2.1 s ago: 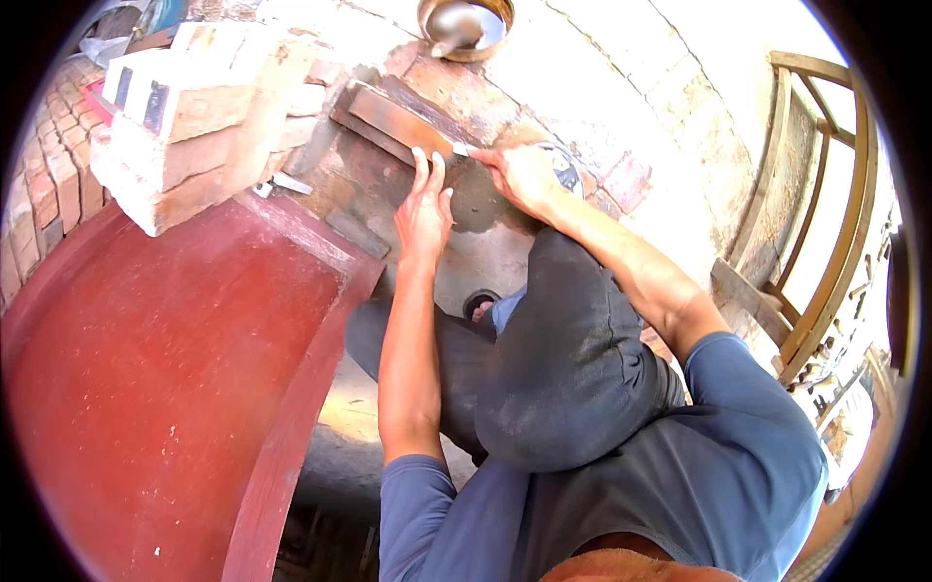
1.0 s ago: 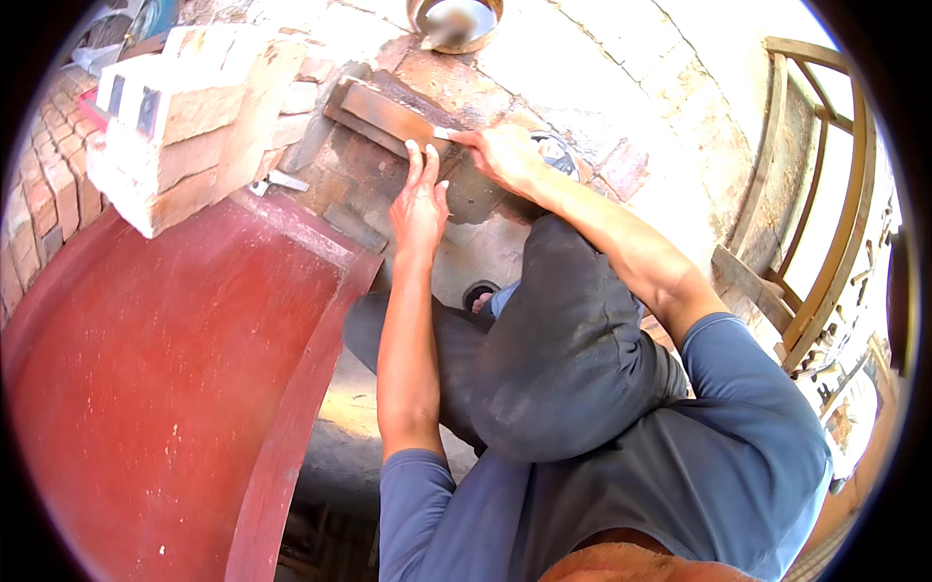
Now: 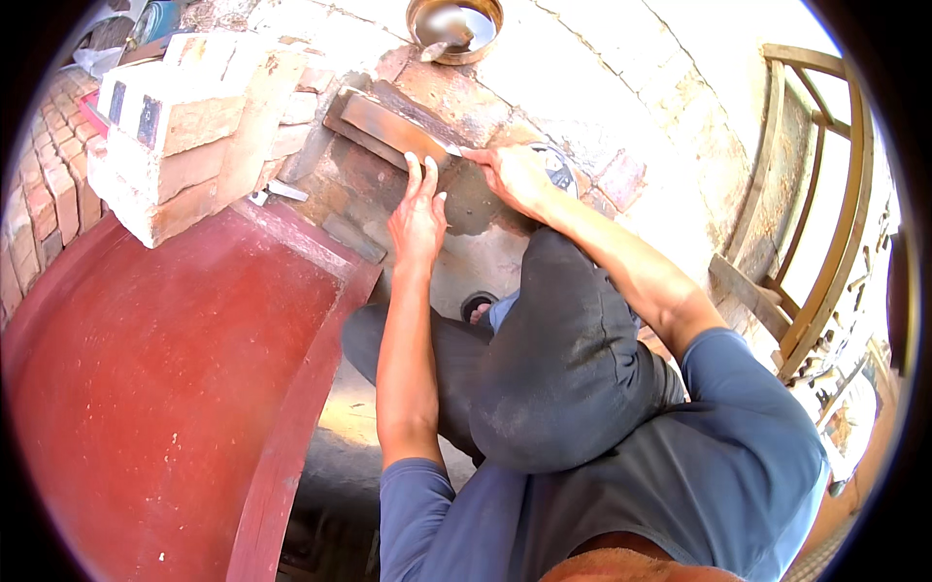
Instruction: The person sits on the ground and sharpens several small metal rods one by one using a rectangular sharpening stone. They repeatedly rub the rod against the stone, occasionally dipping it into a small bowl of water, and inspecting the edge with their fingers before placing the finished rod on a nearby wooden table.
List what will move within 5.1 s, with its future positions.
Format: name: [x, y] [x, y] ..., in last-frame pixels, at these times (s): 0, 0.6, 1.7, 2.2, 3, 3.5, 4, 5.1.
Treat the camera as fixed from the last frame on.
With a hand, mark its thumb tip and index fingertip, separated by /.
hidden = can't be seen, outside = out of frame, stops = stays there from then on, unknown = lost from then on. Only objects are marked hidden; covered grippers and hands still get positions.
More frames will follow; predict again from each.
small paintbrush: [443, 42] [443, 42] [439, 39] [439, 142] [423, 164] [423, 41] [437, 34] [437, 34]
left hand: [438, 197]/[431, 159] [438, 196]/[430, 160] [420, 51]/[408, 46] [381, 192]/[372, 175] [372, 212]/[368, 204] [380, 64]/[388, 68] [432, 171]/[409, 145] [450, 193]/[429, 158]

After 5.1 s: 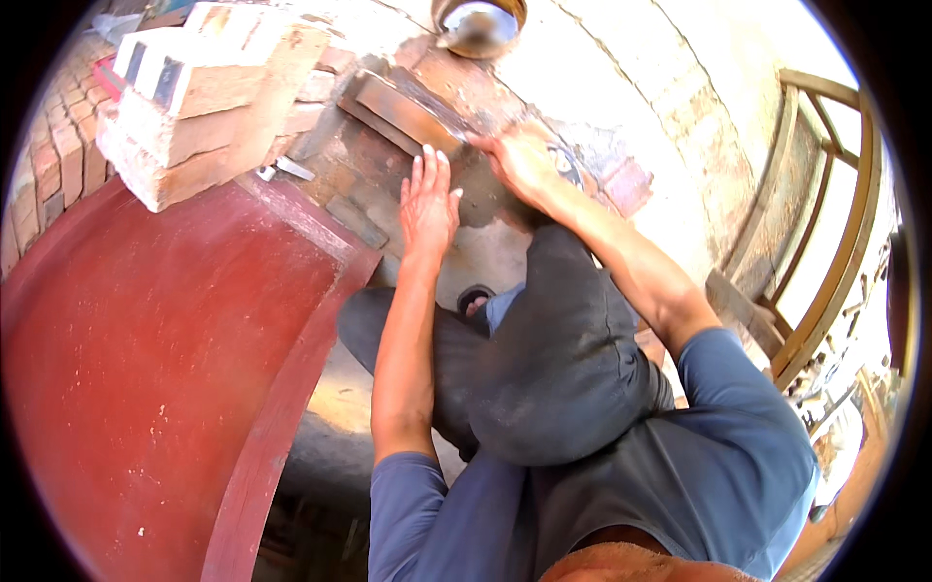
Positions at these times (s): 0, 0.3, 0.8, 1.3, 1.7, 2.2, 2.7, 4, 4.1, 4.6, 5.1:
right hand: [496, 156]/[475, 140] [494, 157]/[475, 143] [483, 141]/[459, 125] [499, 154]/[479, 139] [487, 148]/[465, 134] [501, 160]/[483, 147] [491, 160]/[467, 145] [494, 155]/[472, 140] [487, 152]/[465, 139] [494, 158]/[470, 143] [499, 162]/[477, 148]

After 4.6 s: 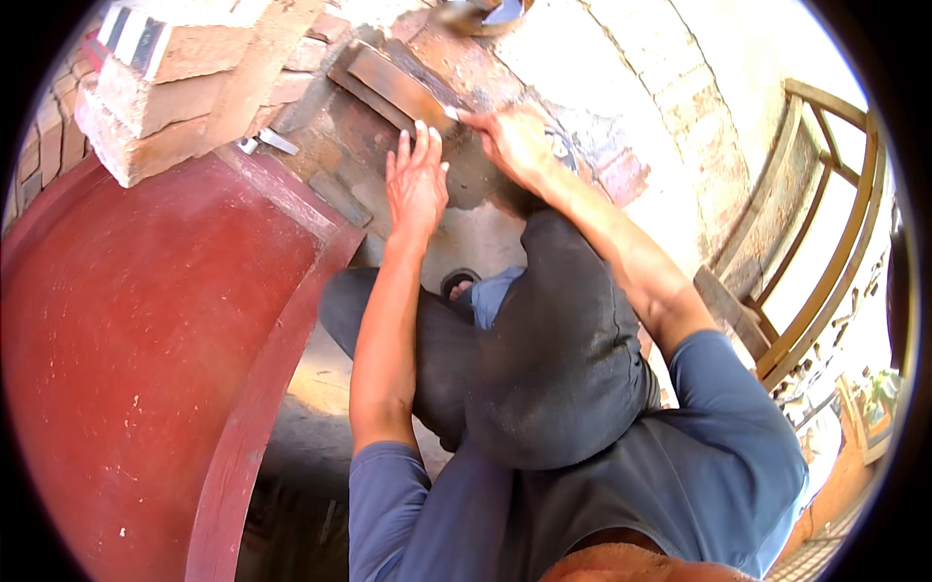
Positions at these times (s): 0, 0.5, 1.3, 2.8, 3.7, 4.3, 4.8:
small dark metal chisel rod: [453, 112] [463, 129] [454, 120] [462, 120] [466, 127] [469, 128] [456, 114]

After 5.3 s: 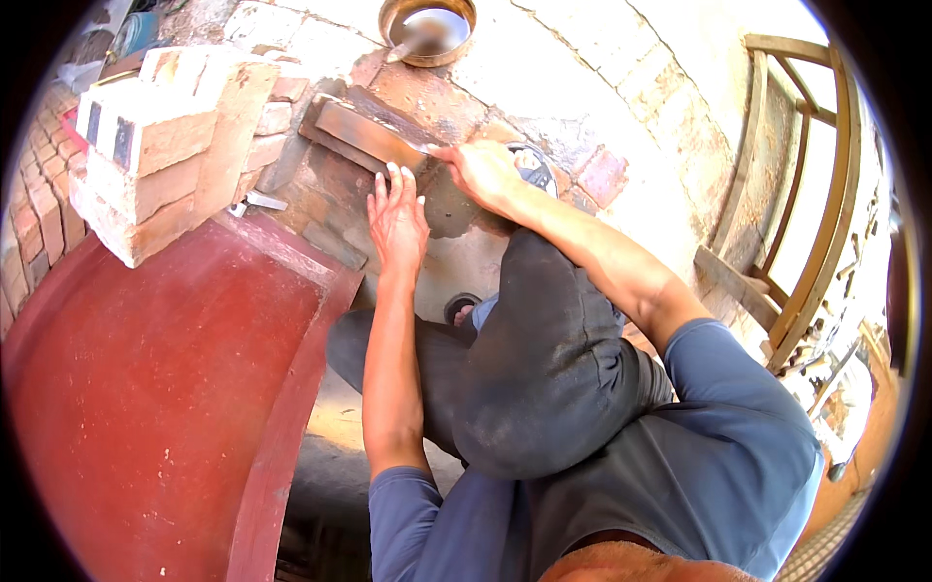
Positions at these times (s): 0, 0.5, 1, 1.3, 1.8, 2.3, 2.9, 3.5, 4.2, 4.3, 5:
small dark metal chisel rod: [427, 148] [434, 160] [420, 150] [418, 151] [417, 149] [426, 122] [801, 306] [502, 471] [494, 429] [495, 434] [481, 444]
left hand: [418, 202]/[407, 173] [420, 206]/[408, 177] [417, 204]/[403, 175] [421, 202]/[407, 172] [418, 197]/[405, 168] [419, 203]/[407, 172] [437, 311]/[418, 285] [532, 453]/[525, 426] [480, 400]/[468, 397] [472, 403]/[459, 400] [462, 413]/[451, 408]
right hand: [456, 165]/[440, 154] [460, 172]/[444, 164] [450, 163]/[433, 154] [446, 163]/[425, 151] [451, 162]/[427, 151] [460, 146]/[439, 124] [852, 276]/[838, 230] [496, 518]/[465, 505] [512, 461]/[490, 454] [517, 462]/[495, 459] [523, 478]/[512, 476]

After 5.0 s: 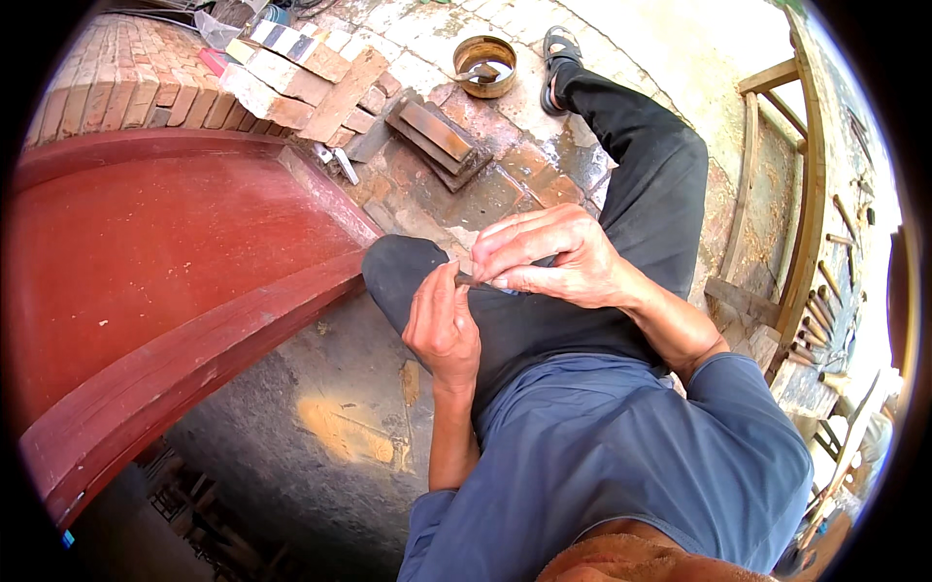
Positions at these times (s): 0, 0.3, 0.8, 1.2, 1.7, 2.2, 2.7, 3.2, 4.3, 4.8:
small dark metal chisel rod: [469, 278] [469, 279] [475, 277] [484, 268] [537, 185] [486, 150] [468, 154] [472, 158] [471, 158] [466, 153]
left hand: [460, 283]/[451, 263] [464, 283]/[456, 262] [474, 284]/[465, 264] [496, 273]/[485, 253] [536, 247]/[521, 219] [500, 222]/[486, 203] [476, 202]/[458, 176] [487, 200]/[467, 179] [491, 200]/[483, 184] [483, 197]/[471, 174]
right hand: [500, 287]/[489, 272] [502, 303]/[491, 286] [505, 251]/[485, 238] [497, 261]/[485, 246] [527, 163]/[513, 162] [513, 176]/[492, 152] [501, 173]/[473, 153] [499, 185]/[477, 157] [496, 184]/[479, 163] [497, 179]/[472, 153]

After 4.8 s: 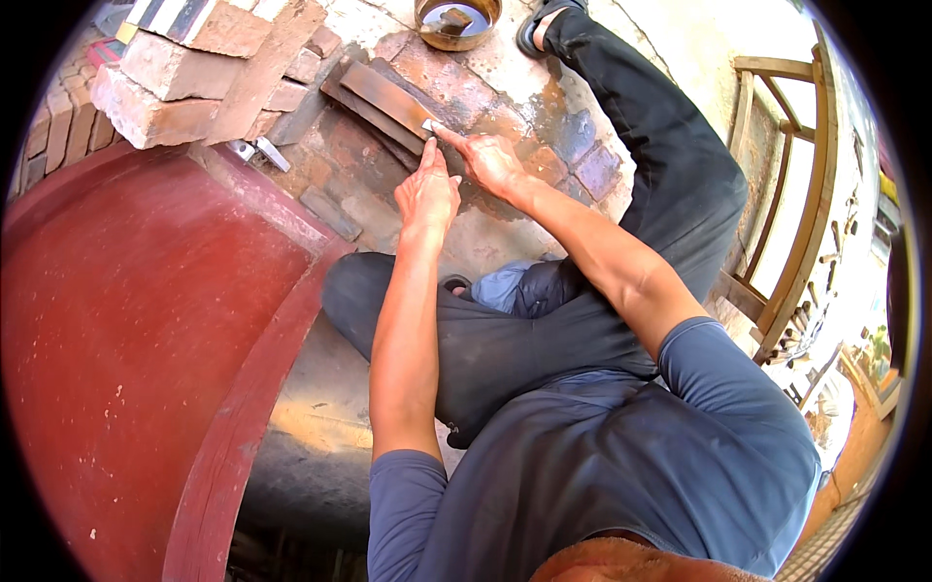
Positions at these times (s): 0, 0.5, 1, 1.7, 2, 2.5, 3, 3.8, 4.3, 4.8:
small paintbrush: [443, 23] [443, 23] [443, 23] [443, 23] [443, 23] [443, 23] [443, 23] [431, 29] [379, 138] [381, 119]
left hand: [453, 180]/[436, 150] [443, 171]/[426, 146] [447, 177]/[433, 155] [447, 170]/[432, 152] [449, 173]/[434, 154] [446, 173]/[432, 159] [400, 89]/[375, 80] [408, 37]/[407, 27] [332, 160]/[333, 145] [338, 166]/[334, 146]
right hand: [470, 158]/[438, 126] [465, 154]/[433, 125] [460, 154]/[438, 127] [446, 150]/[425, 114] [449, 157]/[430, 121] [449, 161]/[428, 124] [457, 168]/[426, 135] [450, 163]/[423, 135] [450, 160]/[420, 140] [442, 154]/[417, 139]

